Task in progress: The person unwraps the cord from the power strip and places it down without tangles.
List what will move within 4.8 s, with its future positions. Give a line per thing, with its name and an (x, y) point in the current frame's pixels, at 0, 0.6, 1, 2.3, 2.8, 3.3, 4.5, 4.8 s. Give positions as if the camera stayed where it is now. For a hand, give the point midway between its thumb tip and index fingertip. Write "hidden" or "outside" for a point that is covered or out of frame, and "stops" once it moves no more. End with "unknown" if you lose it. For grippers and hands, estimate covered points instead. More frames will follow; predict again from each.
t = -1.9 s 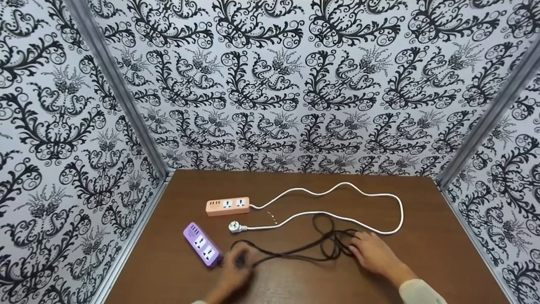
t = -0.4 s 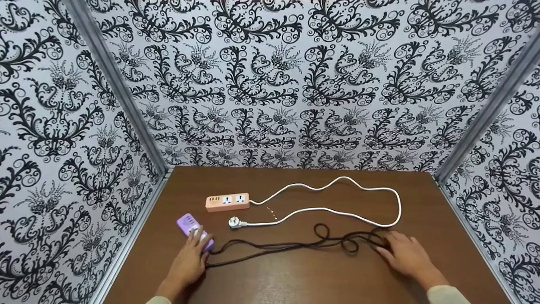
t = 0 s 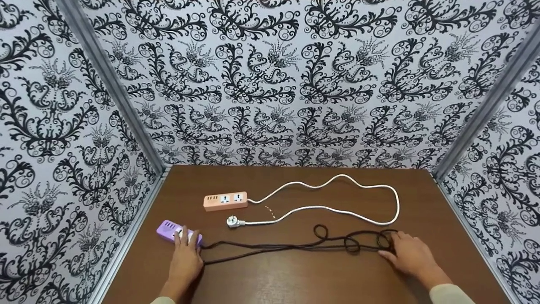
purple power strip with black cord: (179, 235) (177, 236) (178, 236) (164, 237) (157, 238) (157, 240) (157, 242) (150, 242)
left hand: (199, 242) (197, 243) (198, 243) (185, 242) (178, 243) (180, 242) (187, 247) (182, 245)
right hand: (387, 247) (357, 236) (344, 238) (434, 244) (448, 254) (422, 247) unknown

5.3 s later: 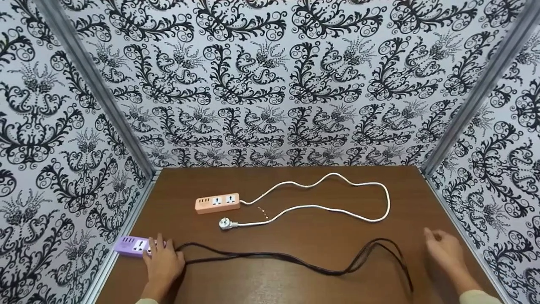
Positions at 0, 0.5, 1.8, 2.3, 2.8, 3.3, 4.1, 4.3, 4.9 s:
purple power strip with black cord: (140, 247) (142, 249) (151, 244) (154, 239) (156, 234) stops
left hand: (175, 249) (177, 251) (186, 240) (190, 234) (191, 231) stops
right hand: (423, 233) (393, 262) (432, 243) (431, 244) (431, 238) stops

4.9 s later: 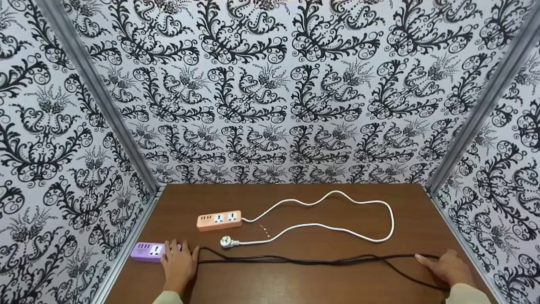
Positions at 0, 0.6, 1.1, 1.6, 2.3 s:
left hand: (192, 247) (192, 248) (200, 237) (270, 224) (276, 217)
right hand: (437, 258) (437, 258) (416, 235) (330, 210) (324, 201)

